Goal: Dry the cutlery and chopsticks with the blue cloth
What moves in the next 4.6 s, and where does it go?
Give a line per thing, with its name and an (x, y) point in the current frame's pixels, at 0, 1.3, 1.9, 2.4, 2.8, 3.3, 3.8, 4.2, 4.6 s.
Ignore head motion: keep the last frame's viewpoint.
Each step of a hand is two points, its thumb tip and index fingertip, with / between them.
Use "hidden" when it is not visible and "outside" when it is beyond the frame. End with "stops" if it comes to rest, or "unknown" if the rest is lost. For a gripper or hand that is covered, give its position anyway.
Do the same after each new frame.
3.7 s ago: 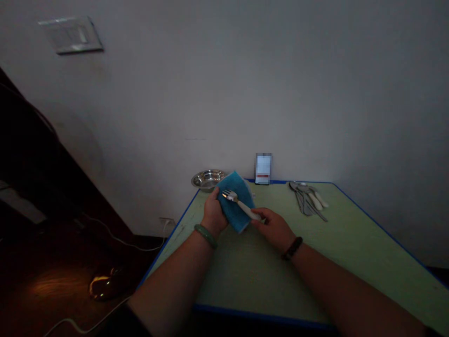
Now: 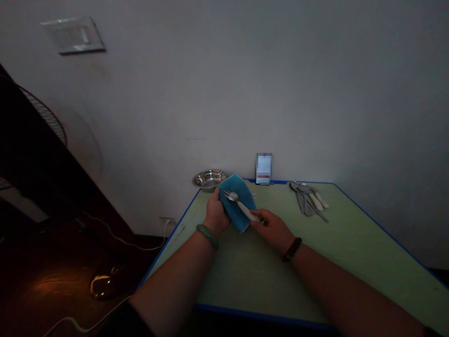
right hand: (251, 223)/(248, 213) (250, 223)/(247, 213) (250, 223)/(247, 213) (258, 213)/(251, 210) (262, 205)/(255, 203) (258, 208)/(251, 207) (253, 218)/(248, 207) stops

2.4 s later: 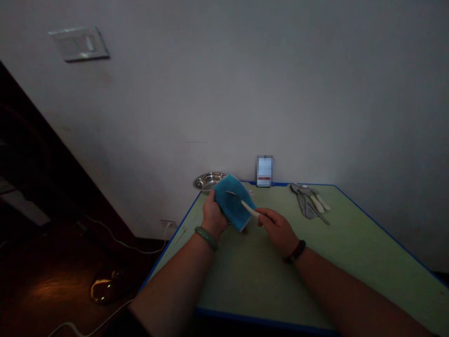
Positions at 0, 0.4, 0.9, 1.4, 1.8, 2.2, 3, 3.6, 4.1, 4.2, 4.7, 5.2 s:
blue cloth: (234, 201) (236, 204) (236, 205) (238, 206) (241, 208) (236, 204) stops
left hand: (215, 188)/(232, 185) (217, 189)/(234, 186) (218, 189)/(235, 186) (221, 188)/(237, 186) (229, 190)/(244, 189) (220, 189)/(236, 185) (222, 192)/(236, 187) (224, 190)/(238, 187) (223, 189)/(239, 187) (224, 189)/(238, 186) (219, 188)/(239, 185) (220, 189)/(236, 186)
right hand: (259, 215)/(252, 212) (262, 207)/(256, 205) (259, 211)/(252, 210) (253, 221)/(249, 209) (255, 218)/(252, 205) (255, 220)/(250, 207) stops

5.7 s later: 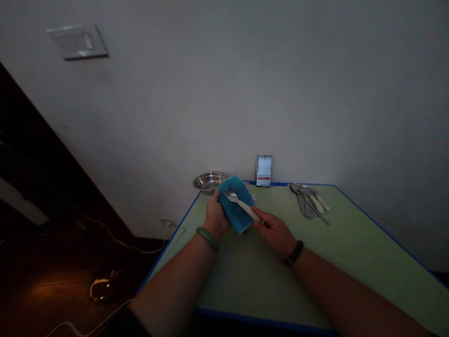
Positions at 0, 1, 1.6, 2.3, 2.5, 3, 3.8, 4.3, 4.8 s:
right hand: (254, 222)/(249, 207) (253, 223)/(248, 208) (253, 223)/(248, 208) (254, 222)/(252, 212) (254, 222)/(253, 213) (253, 223)/(253, 215) stops

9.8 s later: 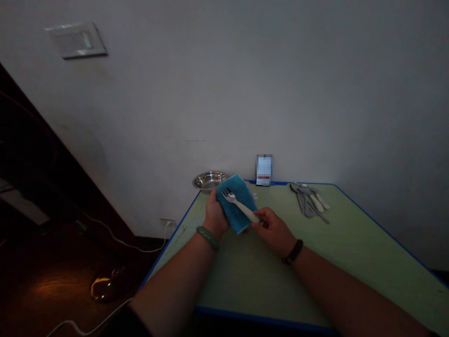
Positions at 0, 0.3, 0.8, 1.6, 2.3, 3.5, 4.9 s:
white-handled fork: (242, 207) (243, 207) (242, 207) (242, 207) (242, 207) (258, 201) (296, 186)
right hand: (252, 225)/(252, 216) (252, 225)/(252, 216) (252, 225)/(252, 216) (252, 225)/(252, 217) (252, 224)/(252, 216) (271, 205)/(271, 199) (299, 191)/(302, 187)

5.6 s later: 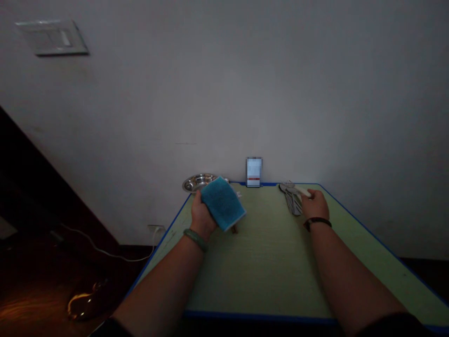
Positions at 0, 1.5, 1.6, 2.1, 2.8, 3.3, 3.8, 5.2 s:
blue cloth: (223, 203) (223, 203) (223, 203) (223, 203) (222, 202) (212, 199) (203, 200) (204, 200)
white-handled fork: (301, 191) (303, 195) (303, 195) (302, 196) (298, 198) stops
brown wooden chopsticks: (234, 229) (234, 229) (234, 229) (234, 229) (234, 229) (234, 229) (234, 229) (232, 209)
left hand: (203, 189)/(221, 184) (203, 188)/(222, 184) (202, 188)/(221, 184) (203, 188)/(222, 183) (203, 187)/(221, 181) (189, 187)/(208, 180) (179, 189)/(198, 184) (182, 189)/(200, 184)
right hand: (302, 195)/(305, 191) (298, 203)/(303, 200) (298, 203)/(303, 200) (298, 205)/(302, 202) (295, 202)/(297, 197) (273, 205)/(272, 199) (255, 214)/(253, 211) (240, 218)/(241, 218)

